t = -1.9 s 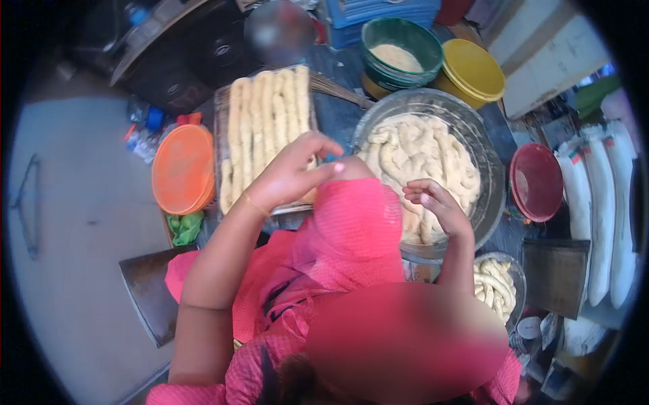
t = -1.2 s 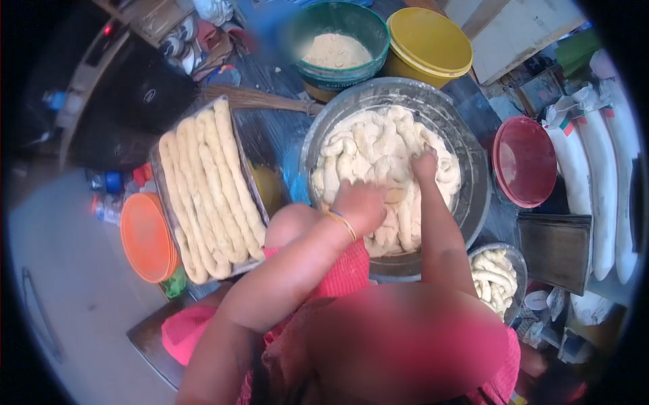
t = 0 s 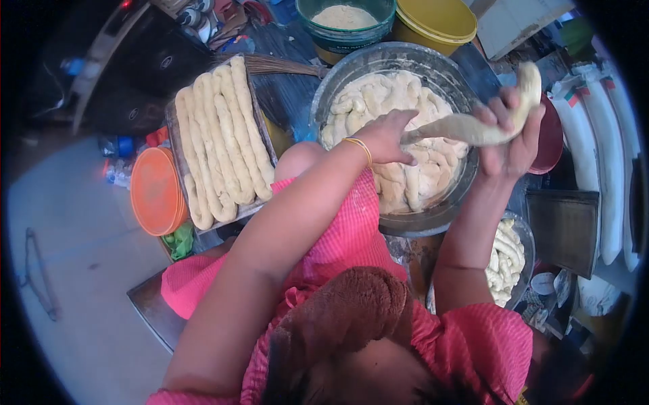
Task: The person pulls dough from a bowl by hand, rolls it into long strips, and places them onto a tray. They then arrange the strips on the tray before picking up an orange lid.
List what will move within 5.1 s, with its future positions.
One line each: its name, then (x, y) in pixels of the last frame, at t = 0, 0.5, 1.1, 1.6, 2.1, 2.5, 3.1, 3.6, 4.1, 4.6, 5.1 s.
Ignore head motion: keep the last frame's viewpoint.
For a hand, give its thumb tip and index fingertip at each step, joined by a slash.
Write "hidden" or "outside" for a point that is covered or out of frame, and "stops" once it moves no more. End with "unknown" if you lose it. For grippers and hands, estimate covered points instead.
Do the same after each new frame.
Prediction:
long dough strip: (472, 129) (440, 75) (395, 156) (388, 166) (402, 130) (413, 114) (401, 109) (402, 106) (407, 122) (407, 126) (410, 118)
left hand: (407, 160)/(408, 120) (412, 125)/(402, 111) (395, 112)/(384, 95) (393, 110)/(386, 104) (383, 108)/(376, 103) (394, 158)/(385, 144) stops
right hand: (543, 113)/(526, 83) (490, 57)/(488, 51) (408, 164)/(420, 153) (363, 177)/(368, 169) (406, 135)/(414, 127) (420, 147)/(434, 129) (398, 184)/(396, 173) (395, 152)/(408, 129) (396, 196)/(392, 185) (397, 162)/(400, 145) (408, 147)/(425, 133)

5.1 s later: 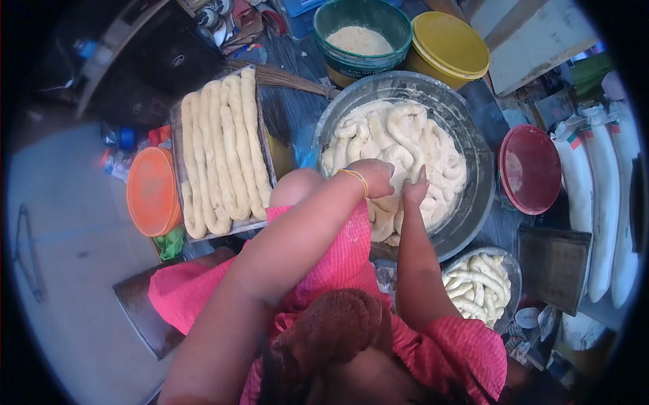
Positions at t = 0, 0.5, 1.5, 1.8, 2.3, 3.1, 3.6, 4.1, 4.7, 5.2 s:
long dough strip: (412, 150) (403, 154) (392, 189) (397, 195) (413, 176) (394, 192) (392, 196) (334, 124) (497, 182) (401, 112)
left hand: (393, 193)/(386, 178) (403, 197)/(397, 181) (414, 154)/(413, 163) (421, 191)/(426, 181) (417, 146)/(405, 151) (441, 168)/(428, 147) (561, 97)/(536, 63) (494, 14)/(460, 19) unknown
right hand: (407, 179)/(425, 167) (389, 187)/(401, 172) (394, 211)/(391, 203) (418, 172)/(395, 173) (439, 135)/(414, 137) (464, 139)/(461, 122) (409, 182)/(442, 142) (409, 198)/(402, 194) (426, 170)/(444, 160) (413, 78)/(448, 40)

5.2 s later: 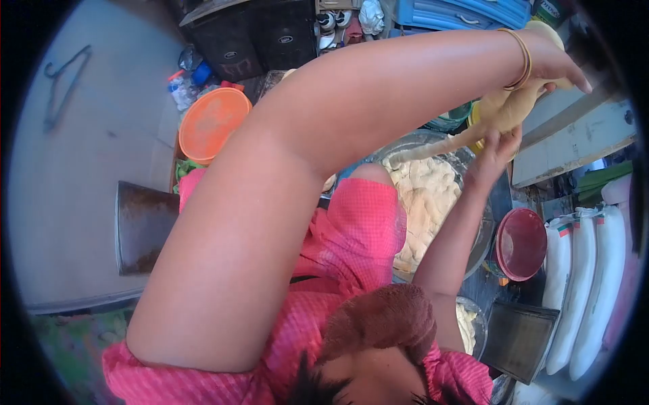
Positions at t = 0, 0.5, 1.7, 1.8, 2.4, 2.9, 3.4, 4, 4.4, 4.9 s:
long dough strip: (477, 132) (316, 60) (249, 65) (256, 78) (250, 108) (245, 121) (247, 125) (249, 126) (247, 117) (253, 113)
left hand: (587, 64)/(572, 59) outside (257, 68)/(252, 65) (255, 100)/(246, 87) (240, 171)/(229, 169) (239, 168)/(230, 165) (239, 159)/(232, 157) (245, 162)/(242, 156) (265, 158)/(268, 142) (262, 156)/(248, 143)
right hand: (481, 124)/(499, 117) (337, 105)/(343, 92) (269, 88)/(268, 82) (273, 75)/(270, 72) (274, 77)/(281, 70) (265, 91)/(259, 86) (265, 94)/(265, 85) (251, 123)/(251, 116) (264, 127)/(260, 118) (281, 175)/(265, 164)

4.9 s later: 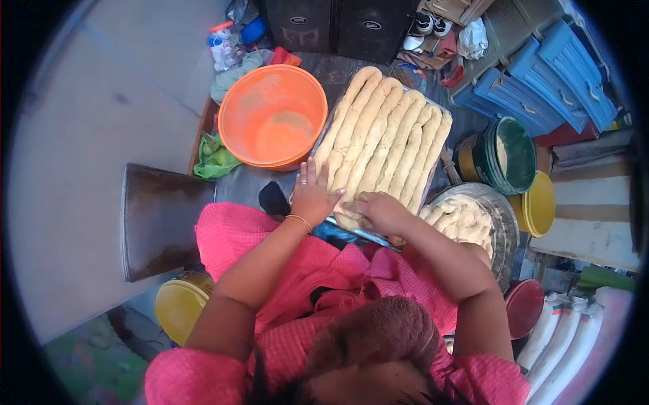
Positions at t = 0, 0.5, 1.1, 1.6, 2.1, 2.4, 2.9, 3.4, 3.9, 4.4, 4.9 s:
long dough strip: hidden hidden hidden (465, 232) (474, 227) (482, 245) (496, 278) (467, 279) (468, 278) (467, 280) (462, 281)
left hand: (341, 188)/(322, 162) (349, 187)/(339, 163) (471, 215)/(468, 187) (473, 266)/(474, 256) (508, 219)/(506, 214) (509, 228)/(506, 223) (501, 245)/(495, 236) (502, 258)/(494, 245) (504, 257)/(495, 245) (500, 263)/(492, 251) (500, 264)/(491, 252)
right hand: (365, 227)/(347, 206) (366, 220)/(355, 197) (476, 215)/(482, 193) (441, 278)/(454, 271) (440, 227)/(458, 223) (428, 237)/(445, 228) (476, 288)/(474, 271) (431, 259)/(441, 248) (433, 257)/(441, 247) (434, 255)/(439, 249) (433, 258)/(434, 251)

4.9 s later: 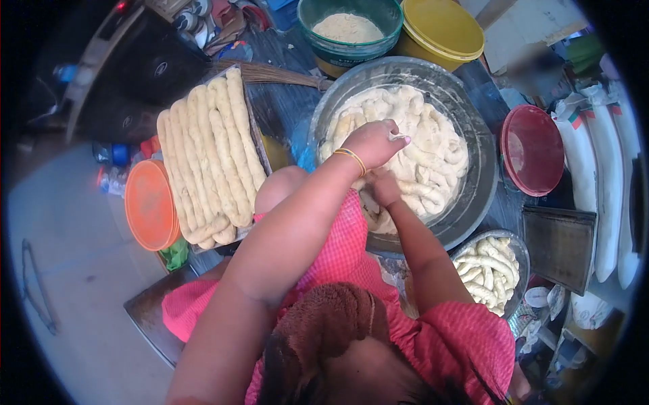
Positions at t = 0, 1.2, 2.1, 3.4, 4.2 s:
long dough strip: (404, 187) (396, 186) (386, 193) (417, 164) (364, 208)
left hand: (408, 141)/(393, 134) (412, 155)/(399, 145) (409, 157)/(394, 149) (439, 156)/(399, 105) unknown
right hand: (371, 181)/(368, 174) (385, 198)/(388, 177) (392, 198)/(400, 186) (437, 132)/(429, 110) (376, 184)/(391, 153)

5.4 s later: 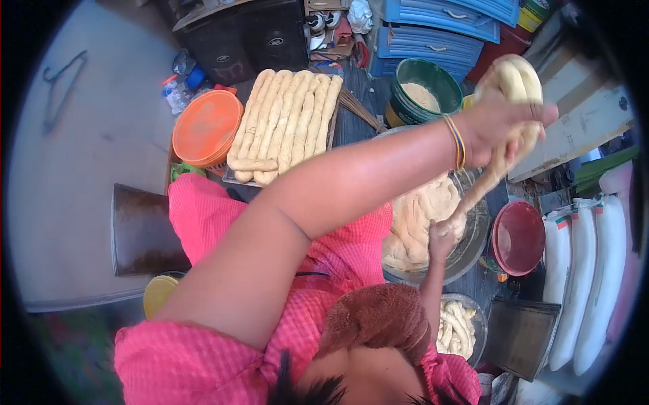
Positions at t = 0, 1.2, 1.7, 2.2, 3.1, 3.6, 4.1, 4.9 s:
long dough strip: (502, 157) (292, 117) (277, 96) (286, 132) (280, 124) (280, 134) (240, 146) (259, 146)
left hand: (547, 122)/(537, 127) (286, 126)/(280, 114) (258, 110)/(256, 96) (271, 140)/(270, 128) (264, 133)/(264, 123) (271, 151)/(270, 140) (176, 107)/(176, 113) (239, 150)/(239, 128)
right hand: (431, 226)/(437, 225) (295, 169)/(303, 152) (281, 159)/(287, 157) (307, 158)/(307, 152) (302, 142)/(299, 139) (282, 157)/(288, 137) (291, 151)/(297, 145) (276, 148)/(280, 130)

